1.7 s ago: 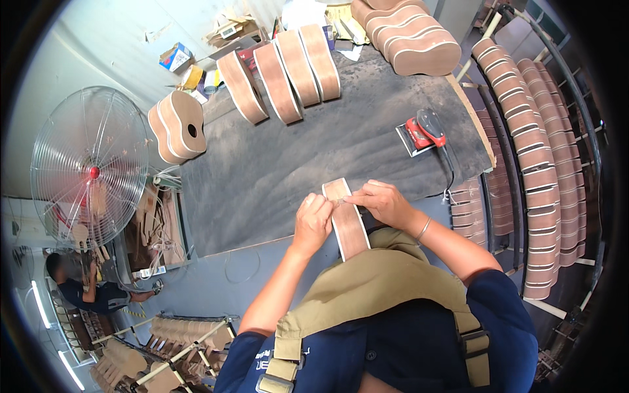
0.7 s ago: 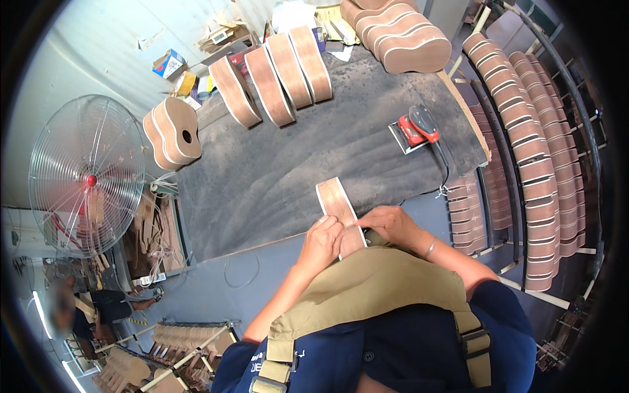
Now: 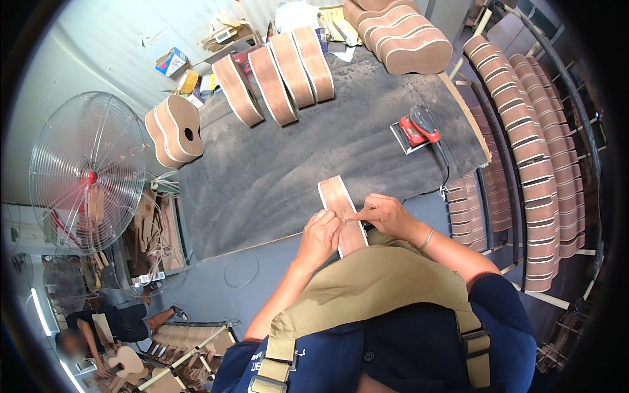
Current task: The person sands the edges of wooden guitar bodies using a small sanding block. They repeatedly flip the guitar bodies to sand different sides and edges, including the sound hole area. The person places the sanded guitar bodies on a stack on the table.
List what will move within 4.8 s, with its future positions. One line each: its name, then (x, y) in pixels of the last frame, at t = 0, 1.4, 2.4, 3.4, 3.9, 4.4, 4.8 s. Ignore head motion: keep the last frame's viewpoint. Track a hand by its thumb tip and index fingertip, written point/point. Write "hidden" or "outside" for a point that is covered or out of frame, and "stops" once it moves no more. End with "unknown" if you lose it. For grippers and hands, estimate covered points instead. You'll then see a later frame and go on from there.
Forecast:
small flat sanding tool: (346, 220) (363, 197) (361, 214) (360, 215) (360, 216) (361, 218) (359, 222)
left hand: (341, 225)/(339, 227) (353, 248)/(359, 226) (353, 248)/(357, 229) (352, 249)/(351, 232) (353, 249)/(352, 232) (353, 249)/(352, 232) (354, 236)/(350, 224)
right hand: (367, 216)/(351, 217) (368, 198)/(365, 194) (370, 217)/(368, 216) (370, 214)/(369, 215) (370, 217)/(367, 216) (370, 217)/(368, 217) (365, 224)/(367, 221)

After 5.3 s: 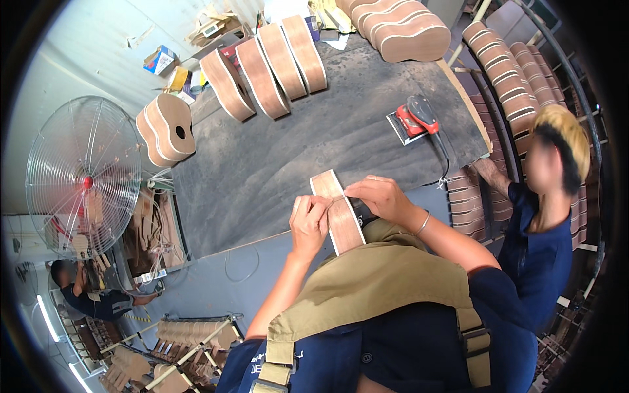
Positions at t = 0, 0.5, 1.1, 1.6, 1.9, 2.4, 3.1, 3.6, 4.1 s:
wooden guitar body with white binding: (338, 211) (339, 211) (335, 209) (340, 215) (335, 225) (334, 184) stops
small flat sanding tool: (337, 198) (349, 220) (359, 241) (376, 197) (386, 208) (387, 195) (312, 143) (355, 169) (354, 228)
left hand: (329, 206)/(329, 203) (337, 227)/(340, 224) (343, 243)/(344, 243) (352, 205)/(310, 179) (332, 209)/(294, 190) (309, 183)/(298, 160) (315, 155)/(301, 143) (312, 152)/(299, 141) (316, 146)/(302, 134)
right hand: (361, 197)/(352, 193) (365, 215)/(355, 214) (371, 234)/(366, 232) (384, 207)/(382, 204) (389, 213)/(386, 213) (391, 188)/(388, 189) (320, 141)/(314, 140) (361, 173)/(356, 170) (356, 233)/(351, 229)

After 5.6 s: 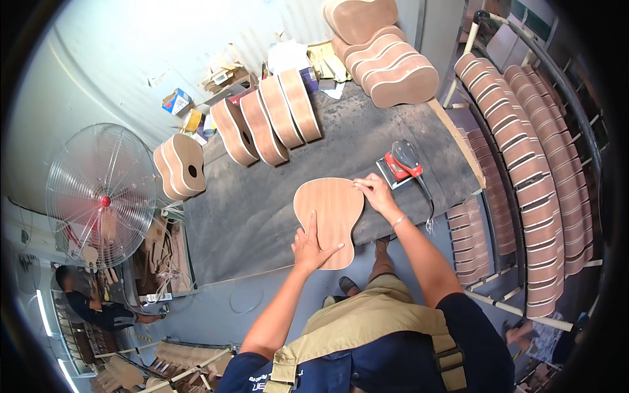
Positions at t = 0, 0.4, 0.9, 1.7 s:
wooden guitar body with white binding: (328, 218) (329, 219) (329, 218) (333, 235)
small flat sanding tool: (355, 184) (353, 219) (337, 285) (386, 207)
left hand: (341, 249)/(310, 213) (337, 243)/(312, 211) (338, 241)/(311, 211) (300, 208)/(296, 199)
right hand: (356, 188)/(354, 184) (354, 221)/(351, 217) (344, 279)/(340, 277) (387, 211)/(386, 212)

